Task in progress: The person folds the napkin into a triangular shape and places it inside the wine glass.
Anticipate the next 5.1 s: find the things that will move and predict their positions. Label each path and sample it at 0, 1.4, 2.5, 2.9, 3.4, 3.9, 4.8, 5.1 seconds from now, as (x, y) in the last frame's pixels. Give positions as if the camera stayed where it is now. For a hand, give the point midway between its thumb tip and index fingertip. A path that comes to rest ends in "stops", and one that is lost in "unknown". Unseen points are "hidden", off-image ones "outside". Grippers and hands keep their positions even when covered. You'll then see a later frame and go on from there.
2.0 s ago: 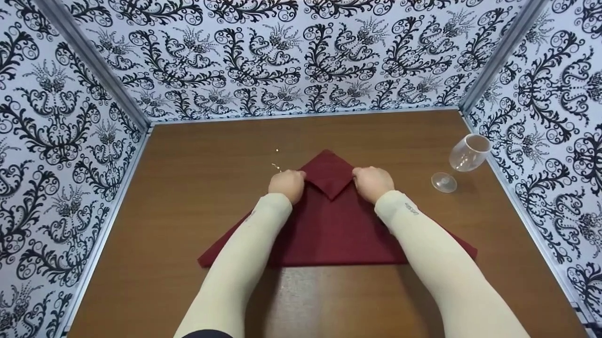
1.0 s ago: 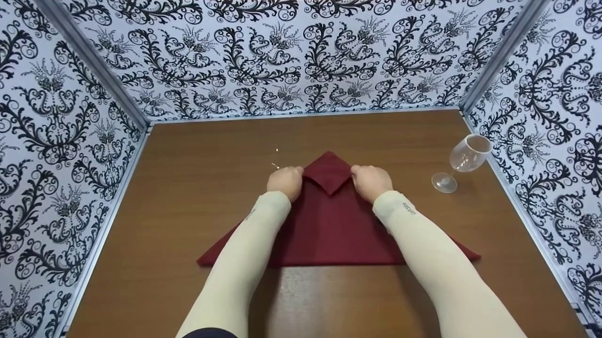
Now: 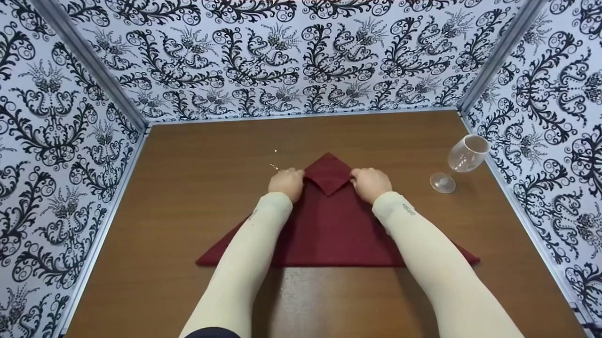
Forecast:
dark red cloth napkin: (333, 222) (333, 227) (332, 224) (332, 224) (332, 224) (332, 224) (331, 209) (329, 207)
left hand: (302, 181) (306, 181) (313, 182) (313, 184) (313, 185) (319, 203) (318, 216) (318, 224)
right hand: (353, 181) (353, 181) (350, 183) (351, 184) (344, 189) (342, 202) (345, 212) (344, 222)

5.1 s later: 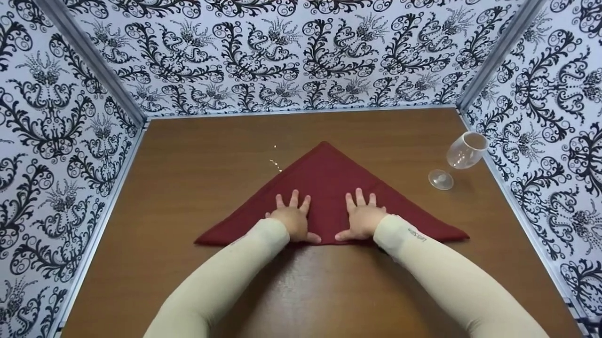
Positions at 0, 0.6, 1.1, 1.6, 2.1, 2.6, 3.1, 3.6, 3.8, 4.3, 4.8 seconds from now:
dark red cloth napkin: (328, 203) (326, 190) stops
left hand: (317, 220) (315, 207) (319, 206) (314, 205) (285, 204) (266, 206) (262, 206) unknown
right hand: (343, 217) (341, 204) (334, 207) (338, 205) (364, 204) (390, 207) (398, 206) stops

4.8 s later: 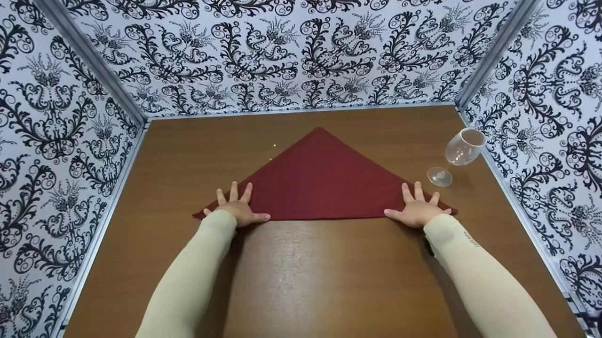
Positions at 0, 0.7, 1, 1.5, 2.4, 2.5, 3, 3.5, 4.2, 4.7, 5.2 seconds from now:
dark red cloth napkin: (323, 184) (323, 184) (323, 181) (323, 178) (324, 176) stops
right hand: (395, 201) (380, 200) unknown

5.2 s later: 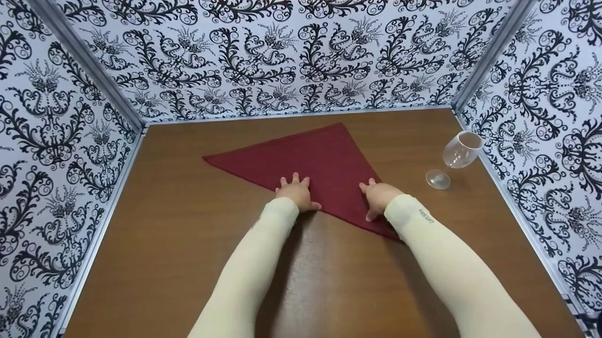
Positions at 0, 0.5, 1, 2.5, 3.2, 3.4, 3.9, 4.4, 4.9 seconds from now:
right hand: (364, 203) (362, 205) (360, 208) (359, 208) (355, 211) (354, 211) (353, 196) (351, 200) (350, 201)

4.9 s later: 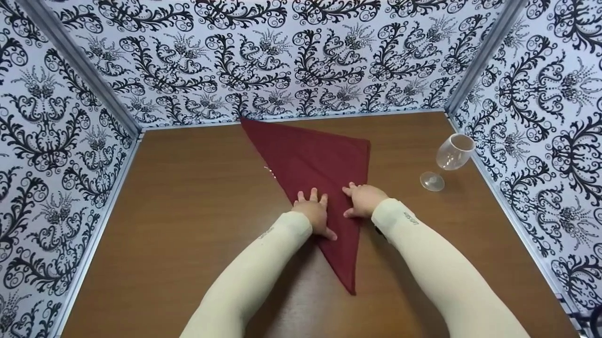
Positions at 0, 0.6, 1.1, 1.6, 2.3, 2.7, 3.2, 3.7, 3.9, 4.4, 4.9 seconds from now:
dark red cloth napkin: (323, 177) (322, 180) (321, 181) (322, 183) (323, 185) (324, 186) (323, 188) (323, 188) (323, 190) stops
right hand: (345, 204) (347, 201) (353, 192) (354, 193) (359, 187) (363, 192) (360, 198) (358, 196) (357, 198) (355, 202) (355, 193)

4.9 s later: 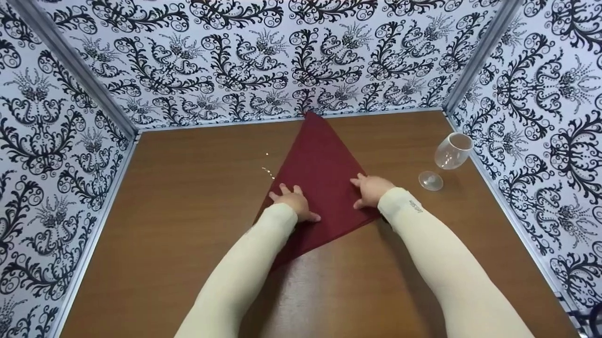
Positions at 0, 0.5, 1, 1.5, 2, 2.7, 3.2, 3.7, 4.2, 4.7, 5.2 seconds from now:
dark red cloth napkin: (319, 193) (319, 195) (317, 194) (317, 194) (316, 196) (315, 195) (315, 194) (314, 191) (312, 189) (311, 185) (309, 182)
right hand: (354, 193) (354, 200) (355, 209) (350, 199) (349, 198) (350, 204) (350, 199) (348, 200) (342, 204) (340, 204) (335, 207)

